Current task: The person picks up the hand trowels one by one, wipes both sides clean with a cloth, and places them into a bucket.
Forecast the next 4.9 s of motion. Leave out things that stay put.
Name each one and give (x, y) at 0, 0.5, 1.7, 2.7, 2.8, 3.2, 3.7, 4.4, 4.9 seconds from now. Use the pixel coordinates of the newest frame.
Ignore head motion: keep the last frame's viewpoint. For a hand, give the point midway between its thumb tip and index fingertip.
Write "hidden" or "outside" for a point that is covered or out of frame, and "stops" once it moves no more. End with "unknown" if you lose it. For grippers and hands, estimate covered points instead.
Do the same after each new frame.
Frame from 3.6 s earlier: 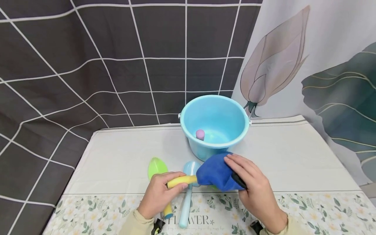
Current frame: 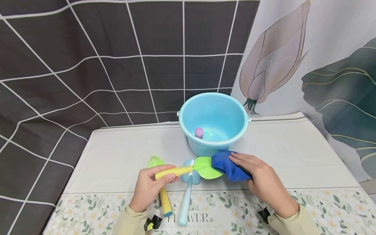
green trowel with yellow handle: (190, 170) (190, 168) (191, 177) (189, 175) (190, 175) (192, 174) (193, 172) (191, 170) (187, 167)
blue cloth with black trim: (231, 166) (239, 160) (219, 173) (213, 177) (214, 177) (215, 176) (218, 175) (225, 172) (230, 168)
left hand: (177, 172) (176, 172) (190, 178) (188, 176) (187, 176) (185, 176) (182, 175) (177, 173) (172, 170)
right hand: (246, 167) (256, 160) (233, 174) (228, 183) (228, 183) (229, 181) (231, 179) (239, 173) (244, 170)

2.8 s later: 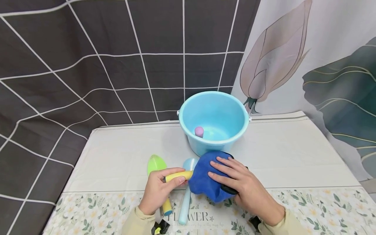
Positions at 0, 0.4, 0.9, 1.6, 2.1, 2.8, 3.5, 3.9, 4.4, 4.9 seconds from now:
green trowel with yellow handle: (190, 174) (192, 173) (193, 171) (191, 169) (187, 166) (183, 166) (177, 166) (162, 149) (176, 113) (188, 106)
blue cloth with black trim: (214, 176) (215, 175) (219, 174) (225, 171) (230, 168) (236, 165) (239, 164) (238, 165) stops
left hand: (187, 175) (185, 175) (182, 174) (177, 172) (172, 169) (167, 168) (156, 169) (138, 153) (158, 116) (180, 104)
right hand: (228, 182) (229, 180) (231, 178) (239, 172) (244, 169) (250, 165) (256, 162) (254, 163) stops

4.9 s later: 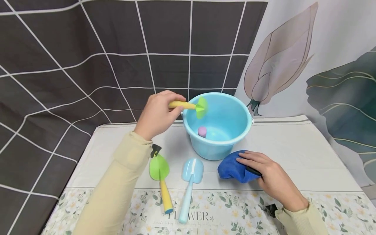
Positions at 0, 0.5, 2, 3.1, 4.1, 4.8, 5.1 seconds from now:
green trowel with yellow handle: (192, 106) (197, 109) (198, 132) (218, 137) stops
left hand: (185, 103) (196, 106) (200, 127) (170, 133) (158, 175) (168, 189) (168, 190)

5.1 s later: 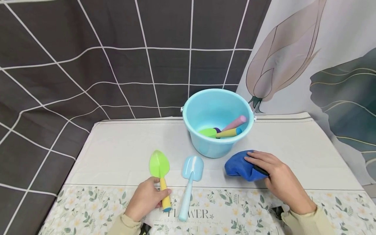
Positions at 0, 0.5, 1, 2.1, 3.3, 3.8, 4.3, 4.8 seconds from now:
green trowel with yellow handle: (163, 181) (161, 180) (161, 179) (178, 177) (201, 180) (205, 182) (198, 187) (190, 187)
blue cloth with black trim: (245, 166) (245, 166) (245, 166) (244, 161) (233, 162) (234, 168) (228, 172) (220, 178)
left hand: (167, 187) (165, 188) (164, 189) (172, 188) (195, 187) (200, 190) (198, 196) (195, 195)
right hand: (262, 166) (263, 166) (262, 166) (261, 163) (251, 163) (243, 169) (234, 178) (227, 180)

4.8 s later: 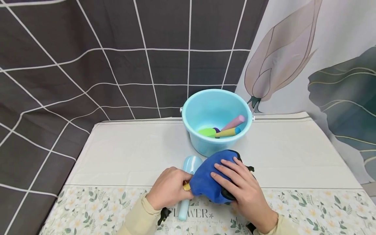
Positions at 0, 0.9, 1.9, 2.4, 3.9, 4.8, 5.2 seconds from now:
green trowel with yellow handle: (189, 187) (187, 185) (190, 183) (191, 180) (198, 175) (198, 178) (194, 177)
blue cloth with black trim: (219, 177) (221, 177) (221, 176) (222, 175) (228, 171) (225, 171) (221, 171)
left hand: (194, 194) (194, 191) (194, 186) (195, 181) (188, 180) (191, 181) (194, 180)
right hand: (226, 179) (219, 183) (219, 177) (220, 175) (231, 173) (230, 173) (231, 176)

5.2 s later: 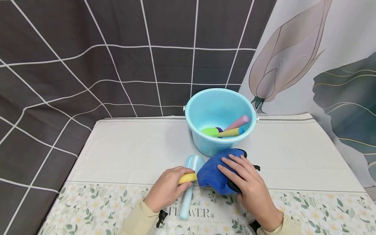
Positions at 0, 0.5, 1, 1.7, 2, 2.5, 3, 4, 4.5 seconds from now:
blue cloth with black trim: (224, 172) (217, 176) (218, 181) (220, 179) (222, 178) (223, 177) (226, 176) (228, 175) (229, 174)
right hand: (234, 177) (224, 179) (214, 186) (222, 185) (225, 183) (226, 181) (228, 180) (231, 178) (234, 178)

